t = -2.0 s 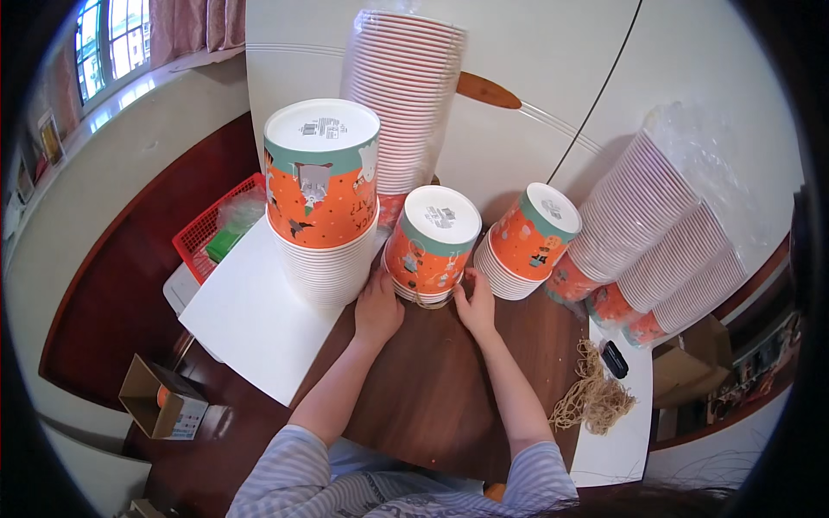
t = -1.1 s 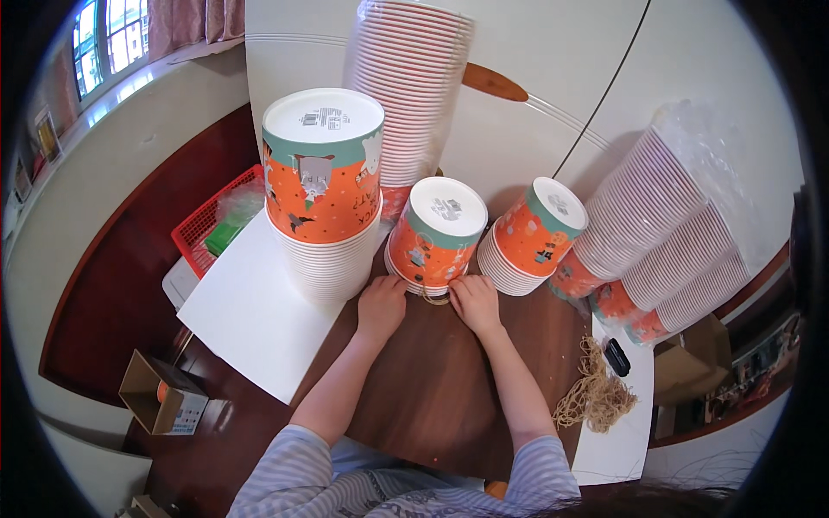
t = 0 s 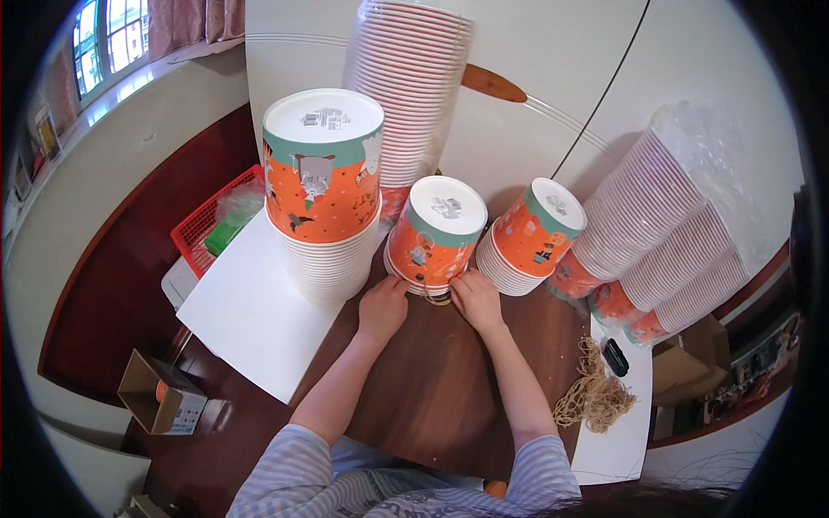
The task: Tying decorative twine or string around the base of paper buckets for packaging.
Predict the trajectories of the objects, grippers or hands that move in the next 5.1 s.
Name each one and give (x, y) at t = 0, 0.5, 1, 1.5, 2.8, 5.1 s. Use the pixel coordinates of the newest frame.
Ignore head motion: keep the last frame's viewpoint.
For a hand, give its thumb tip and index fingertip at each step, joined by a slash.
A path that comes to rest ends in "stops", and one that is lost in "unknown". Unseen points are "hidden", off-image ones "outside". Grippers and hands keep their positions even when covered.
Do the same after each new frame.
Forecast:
orange paper bucket with teal band: (539, 228) (539, 228) (539, 228) (539, 228) (539, 228) (568, 195)
right hand: (454, 289)/(455, 283) (453, 288)/(455, 282) (453, 288)/(455, 282) (453, 286)/(454, 282) (466, 233)/(467, 214) (607, 194)/(611, 196)

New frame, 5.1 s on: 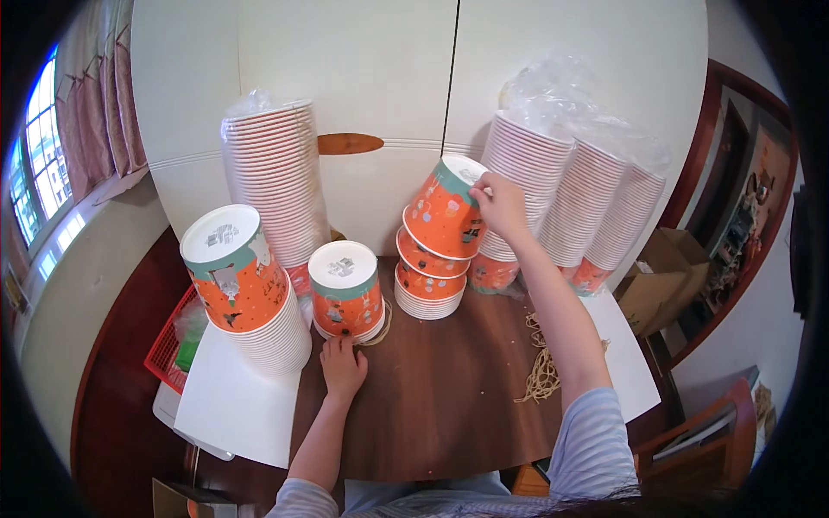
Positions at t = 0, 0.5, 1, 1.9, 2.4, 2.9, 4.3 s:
orange paper bucket with teal band: (448, 207) (472, 302) (436, 360) (433, 364) (432, 359) (426, 346) (458, 314)
left hand: (358, 355)/(350, 341) (376, 357)/(372, 349) (387, 365)/(391, 360) (385, 370)/(384, 359) (382, 369)/(373, 357) (390, 375)/(387, 365) (442, 375)/(453, 367)
right hand: (473, 192)/(479, 191) (537, 298)/(537, 304) (493, 343)/(490, 344) (489, 348)/(483, 344) (485, 353)/(483, 349) (476, 367)/(482, 363) (503, 315)/(506, 281)

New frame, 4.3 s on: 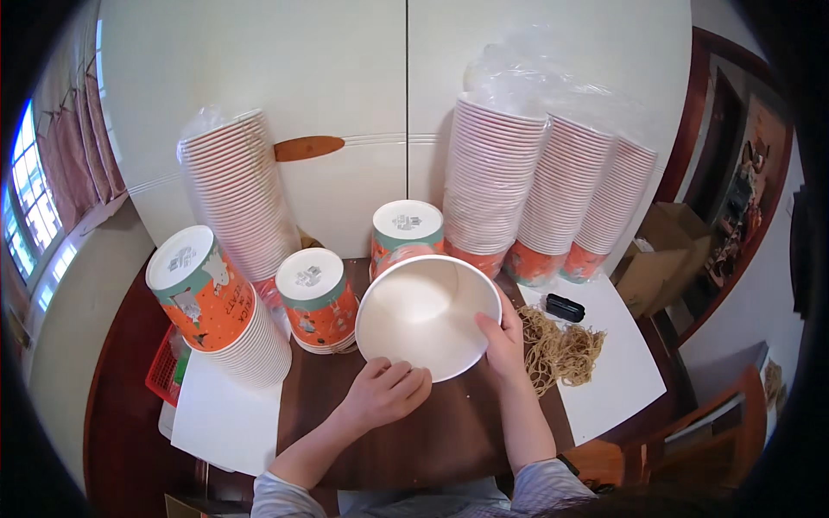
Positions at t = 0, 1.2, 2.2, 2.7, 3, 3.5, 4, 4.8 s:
orange paper bucket with teal band: (429, 317) (424, 368) stops
piece of jute twine: hidden hidden (437, 360) (455, 316) (449, 316) (410, 374) (404, 369) (397, 362)
left hand: (412, 385)/(422, 377) (374, 355)/(370, 336) (421, 385)/(426, 377) (366, 344)/(371, 344) (365, 344)/(369, 345) (398, 368)/(404, 360) (392, 371)/(391, 362) (389, 360)/(386, 355)
right hand: (475, 318)/(477, 279) (522, 337)/(529, 333) (440, 351)/(437, 344) (513, 296)/(512, 298) (531, 286)/(531, 288) (421, 369)/(412, 343) (406, 369)/(405, 363) (405, 364)/(404, 358)

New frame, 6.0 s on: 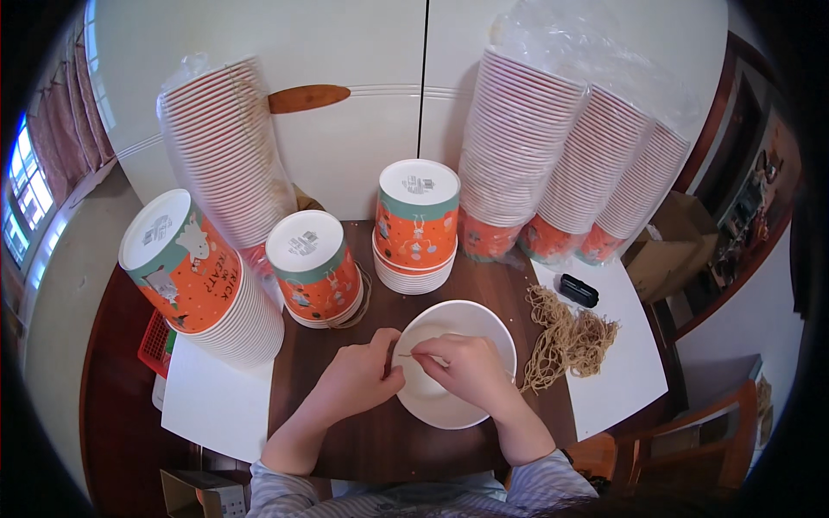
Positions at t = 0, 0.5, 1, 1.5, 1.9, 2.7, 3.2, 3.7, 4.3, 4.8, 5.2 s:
orange paper bucket with teal band: (455, 363) (452, 361) (452, 359) (453, 359) (454, 356) (455, 340) (464, 337) (465, 336) (465, 326) (472, 331) (472, 331)
piece of jute twine: (409, 356) (407, 346) (405, 345) (403, 345) hidden hidden (411, 333) (419, 331) (428, 329) (424, 348) (422, 358)
left hand: (399, 370)/(396, 341) (398, 368)/(393, 338) (397, 365)/(391, 337) (398, 365)/(392, 342) (396, 349)/(394, 340) (395, 349)/(406, 317) (393, 343)/(405, 317) (398, 343)/(412, 314) (414, 353)/(418, 342) (403, 353)/(402, 341) (402, 359)/(404, 348)
right hand: (421, 358)/(419, 351) (417, 350)/(417, 344) (415, 348)/(416, 343) (410, 350)/(412, 346) (409, 349)/(409, 344) (417, 343)/(416, 338) (423, 340)/(420, 336) (422, 339)/(420, 334) (439, 330)/(441, 327) (440, 346)/(435, 345) (436, 352)/(432, 353)

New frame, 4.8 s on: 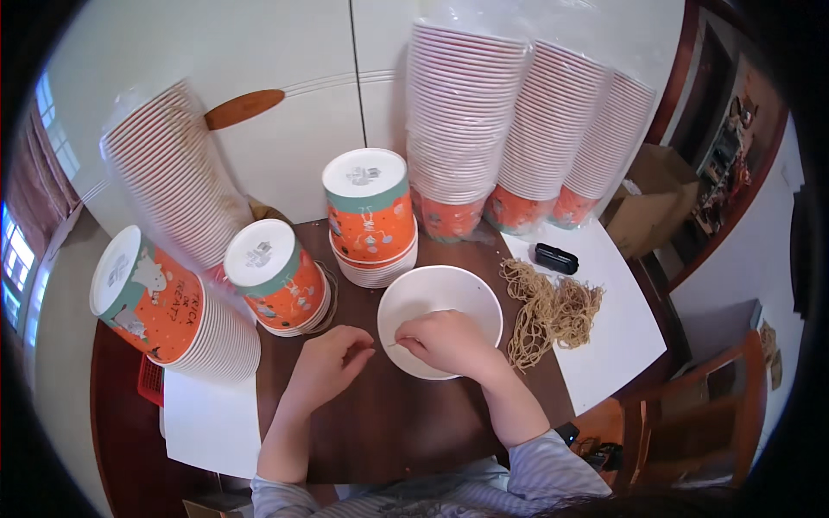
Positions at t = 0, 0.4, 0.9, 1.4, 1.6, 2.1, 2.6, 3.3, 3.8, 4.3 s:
piece of jute twine: (392, 344) (392, 355) (388, 357) (386, 360) (383, 360) (387, 358) (397, 342) (398, 341) (393, 340) (386, 333)
left hand: (370, 353)/(368, 341) (372, 359)/(372, 347) (373, 362)/(375, 351) (378, 369)/(379, 357) (381, 369)/(380, 358) (358, 372)/(357, 372) (380, 345)/(387, 334) (390, 353)/(393, 349) (386, 349)/(389, 340) (367, 333)/(372, 335)
right hand: (408, 340)/(403, 339) (405, 347)/(402, 348) (402, 350)/(403, 351) (401, 353)/(402, 354) (400, 355)/(399, 356) (415, 350)/(413, 347) (408, 340)/(408, 339) (405, 351)/(393, 329) (402, 339)/(397, 333) (404, 332)/(405, 327)

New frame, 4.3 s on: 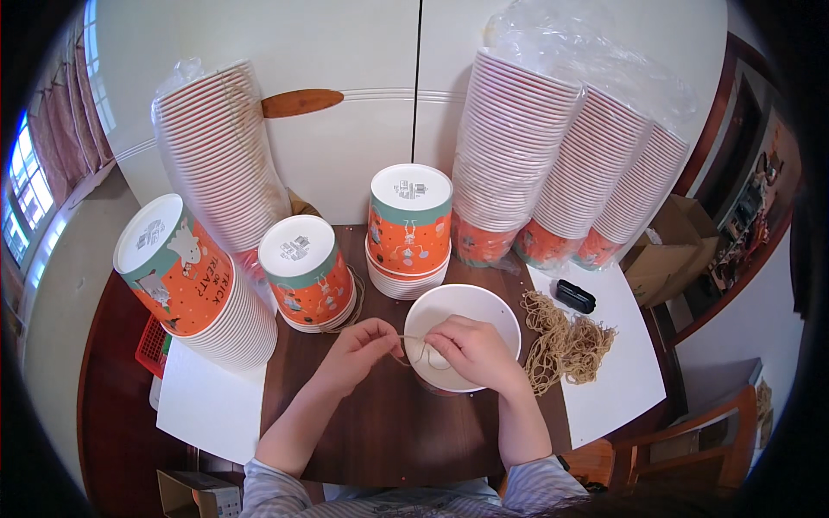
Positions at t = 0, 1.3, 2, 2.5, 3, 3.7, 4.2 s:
piece of jute twine: (413, 342) (419, 356) (414, 369) (419, 353) stops
left hand: (395, 340)/(398, 342) (408, 349)/(415, 350) (406, 353)/(405, 349) (412, 355)/(407, 345) (397, 356)/(393, 349) (398, 363)/(400, 356) (406, 365)/(411, 356)
right hand: (431, 344)/(432, 339) (424, 361)/(426, 352) (424, 397)/(429, 390) (416, 363)/(419, 334) (428, 358)/(427, 334) stops

